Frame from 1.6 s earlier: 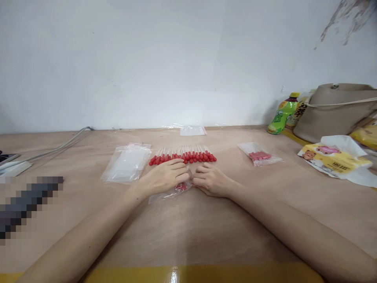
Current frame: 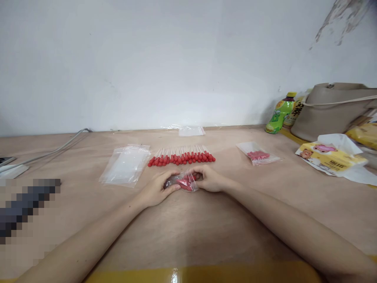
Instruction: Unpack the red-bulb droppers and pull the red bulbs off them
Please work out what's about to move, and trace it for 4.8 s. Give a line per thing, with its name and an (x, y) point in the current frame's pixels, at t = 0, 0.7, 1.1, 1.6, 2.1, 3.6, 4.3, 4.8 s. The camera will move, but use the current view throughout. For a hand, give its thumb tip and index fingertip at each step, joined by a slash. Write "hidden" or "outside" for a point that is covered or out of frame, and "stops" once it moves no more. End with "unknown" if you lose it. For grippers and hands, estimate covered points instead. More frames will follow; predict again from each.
bunch of red-bulb droppers: (190, 178) (201, 161) (211, 135) (190, 152) hidden hidden hidden hidden
bunch of red-bulb droppers: hidden (185, 184) (186, 183) (186, 184) (186, 184) (215, 152) (174, 154) (185, 154)
right hand: (189, 189)/(184, 179) (210, 156)/(208, 154) (214, 137)/(210, 132) (195, 156)/(189, 151) (196, 185)/(193, 179) (222, 150)/(222, 145) (176, 155)/(168, 154) (181, 157)/(180, 147)

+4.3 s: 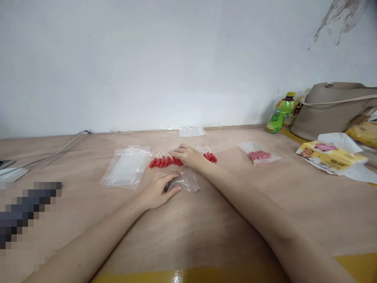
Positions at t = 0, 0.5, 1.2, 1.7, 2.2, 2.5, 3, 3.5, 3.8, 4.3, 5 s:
clear zip bag: (184, 182) (183, 181) (188, 185) (189, 188) (185, 188) (160, 157) (131, 162) (128, 165) stops
clear zip bag: (256, 152) (256, 152) (256, 152) (256, 152) (251, 149) (250, 141) (185, 189) (196, 191) stops
bunch of red-bulb droppers: (176, 155) (186, 155) hidden hidden hidden hidden hidden hidden hidden hidden hidden
left hand: (181, 188)/(182, 176) (181, 188)/(182, 177) (181, 190)/(186, 171) (178, 182)/(181, 173) (177, 179)/(169, 179) (145, 161)/(144, 157) (123, 164)/(122, 164) (193, 199)/(197, 182) (193, 202)/(196, 181) (204, 196)/(205, 173) (200, 184)/(205, 173)
right hand: (177, 156)/(169, 155) (182, 158)/(181, 148) (197, 183)/(198, 186) (207, 173)/(211, 173) (249, 155)/(254, 154) (255, 147)/(251, 143) (199, 191)/(188, 187) (212, 174)/(213, 179) (206, 183)/(207, 186) (214, 183)/(208, 167) (203, 178)/(208, 184)

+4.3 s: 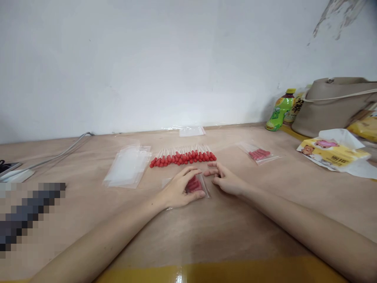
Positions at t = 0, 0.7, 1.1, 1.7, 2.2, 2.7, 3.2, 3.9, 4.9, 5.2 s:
clear zip bag: (192, 187) (192, 188) (192, 188) (190, 189) (190, 189) (189, 191) (182, 190) (190, 184) (193, 182) (193, 182)
left hand: (203, 195)/(204, 172) (199, 183)/(205, 172) (196, 177)/(204, 175) (195, 178)/(202, 174) (196, 177)/(202, 174) (200, 182)/(199, 184) (193, 178)/(195, 179) (192, 197)/(191, 173) (194, 193)/(192, 172) (193, 192)/(192, 173)
right hand: (213, 181)/(207, 166) (203, 176)/(207, 183) (206, 181)/(206, 183) (206, 181)/(208, 184) (205, 184)/(207, 188) (205, 182)/(205, 186) (205, 182)/(204, 185) (200, 182)/(199, 183) (201, 177)/(203, 175) (205, 174)/(207, 172)

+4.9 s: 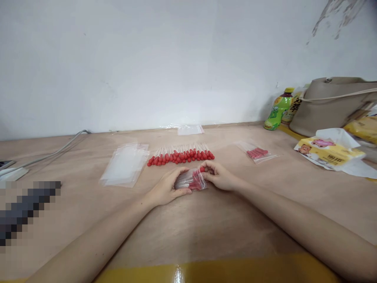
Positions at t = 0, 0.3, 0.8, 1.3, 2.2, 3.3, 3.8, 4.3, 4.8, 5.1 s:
bunch of red-bulb droppers: (199, 171) (200, 172) (207, 168) (221, 143) (217, 152) (216, 152) (216, 152) hidden hidden hidden
bunch of red-bulb droppers: hidden hidden (191, 184) (191, 183) (192, 183) (192, 185) (200, 183) (213, 166) (222, 143) (216, 151)
right hand: (199, 176)/(201, 174) (203, 173)/(205, 171) (217, 162)/(213, 161) (227, 146)/(222, 143) (218, 159)/(215, 155) (197, 191)/(195, 184) (207, 189)/(203, 183) (221, 163)/(216, 158) (226, 145)/(223, 139) (216, 157)/(212, 147)

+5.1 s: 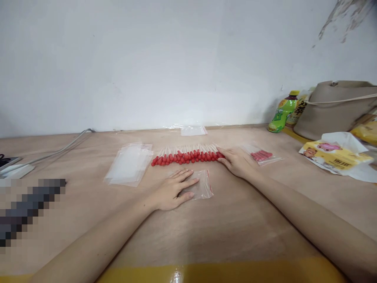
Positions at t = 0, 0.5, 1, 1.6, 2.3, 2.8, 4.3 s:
clear zip bag: hidden hidden hidden (196, 184) (187, 189) (135, 156) (130, 163)
clear zip bag: (262, 154) (262, 154) (262, 154) (262, 154) (254, 146) (212, 148) (192, 195)
right hand: (220, 158)/(216, 148) (228, 154)/(229, 151) (228, 153)/(227, 154) (208, 186)/(206, 189) (256, 156)/(255, 154) (227, 162)/(219, 153) (209, 185)/(209, 186)

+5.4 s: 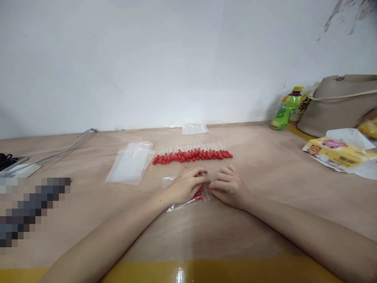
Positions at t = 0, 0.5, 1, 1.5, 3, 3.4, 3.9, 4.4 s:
clear zip bag: (190, 193) (190, 193) (190, 193) (188, 194) (184, 188) (194, 183) stops
left hand: (201, 183)/(211, 184) (203, 183)/(206, 185) (204, 183)/(209, 185) (204, 183)/(206, 186) (193, 173)/(195, 175) (197, 194)/(203, 171) (195, 189)/(194, 168) (194, 189)/(195, 172)
right hand: (211, 186)/(212, 190) (209, 186)/(212, 189) (209, 186)/(210, 189) (209, 186)/(211, 189) (208, 185)/(208, 185) (205, 187)/(200, 175) (202, 190)/(203, 179) (200, 187)/(198, 178)

